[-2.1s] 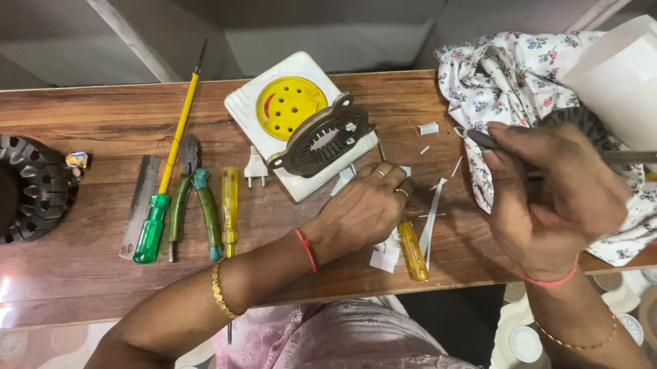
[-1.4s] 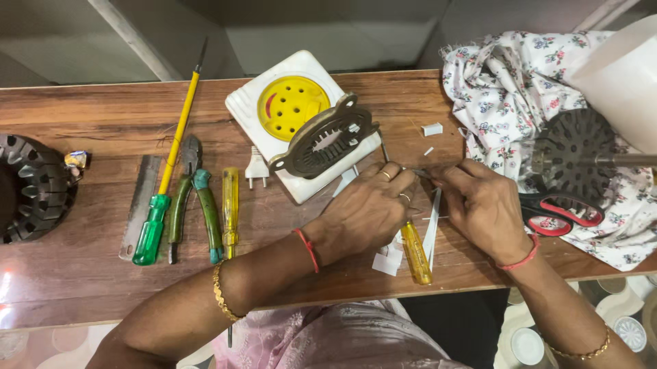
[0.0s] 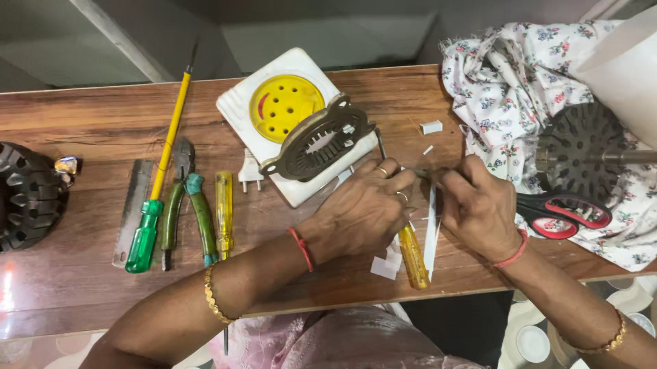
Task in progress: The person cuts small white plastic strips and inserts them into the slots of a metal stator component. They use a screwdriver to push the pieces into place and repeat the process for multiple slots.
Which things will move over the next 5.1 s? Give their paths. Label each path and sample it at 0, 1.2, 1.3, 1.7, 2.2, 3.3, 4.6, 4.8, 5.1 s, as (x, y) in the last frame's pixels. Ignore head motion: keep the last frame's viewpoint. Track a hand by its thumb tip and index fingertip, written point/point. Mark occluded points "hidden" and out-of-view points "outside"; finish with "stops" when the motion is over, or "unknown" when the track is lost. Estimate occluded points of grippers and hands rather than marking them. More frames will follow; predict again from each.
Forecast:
left hand: (406, 224)/(393, 213) (404, 226)/(391, 221) (410, 226)/(387, 220) (401, 208)/(407, 185) (391, 191)/(418, 136) (393, 195)/(409, 137) (392, 195)/(402, 143) (394, 201)/(399, 150) (397, 202)/(399, 155)
right hand: (445, 183)/(436, 174) (438, 187)/(431, 177) (438, 187)/(431, 177) (447, 184)/(436, 174) (439, 188)/(431, 182) (437, 189)/(432, 182) (440, 197)/(432, 188) (439, 201)/(433, 190) (438, 202)/(430, 197)

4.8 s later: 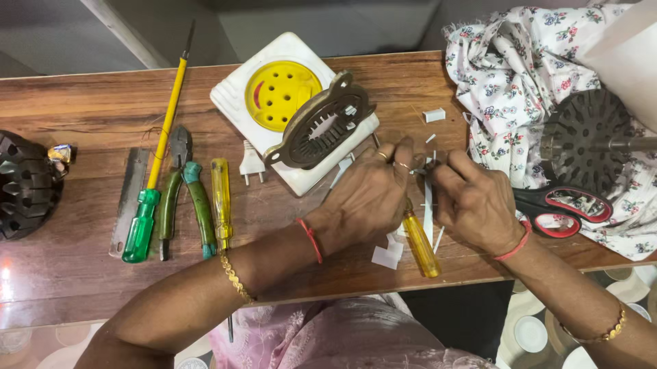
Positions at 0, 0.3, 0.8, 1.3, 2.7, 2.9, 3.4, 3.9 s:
small folded white plastic piece: (413, 171) (412, 171) (412, 171) hidden (405, 154) (404, 153) (411, 167) (400, 175)
left hand: (397, 189)/(403, 137) (400, 191)/(403, 142) (398, 192)/(401, 138) (407, 190)/(404, 146) (361, 198)/(359, 201) (384, 201)/(382, 198) (410, 181)/(406, 144) (387, 169)/(399, 160)
right hand: (443, 190)/(437, 179) (442, 191)/(434, 186) (440, 184)/(435, 179) (443, 193)/(437, 185) (409, 161)/(412, 145) (404, 165)/(402, 144) (409, 158)/(417, 150) (415, 178)/(412, 175)

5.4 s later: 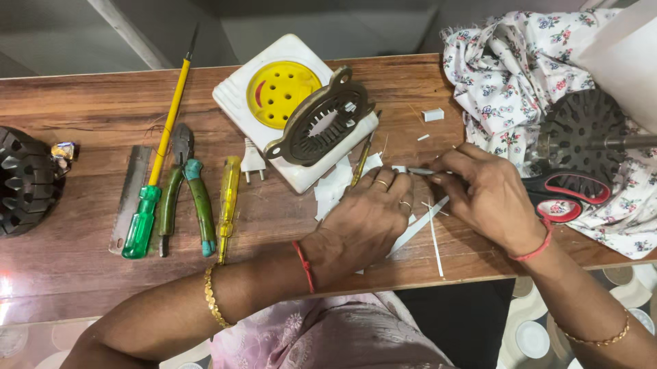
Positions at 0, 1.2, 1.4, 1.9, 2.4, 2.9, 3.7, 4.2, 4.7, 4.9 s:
flat dark metal blade tool: (423, 172) (417, 172) (416, 173) (416, 175) (413, 172) (417, 167) (416, 177) stops
left hand: (393, 219)/(393, 201) (384, 232)/(381, 220) (384, 227)/(383, 214) (387, 228)/(391, 214) (384, 228)/(384, 217) (386, 228)/(388, 217) (379, 194)/(395, 114) (378, 187)/(387, 127) (380, 197)/(381, 137) (380, 193)/(386, 135)
right hand: (440, 178)/(435, 168) (437, 177)/(431, 168) (435, 178)/(430, 169) (437, 182)/(432, 180) (431, 185)/(422, 174) (437, 178)/(432, 171) (435, 187)/(426, 178) (434, 188)/(425, 180) (432, 192)/(422, 181) (431, 185)/(426, 179)

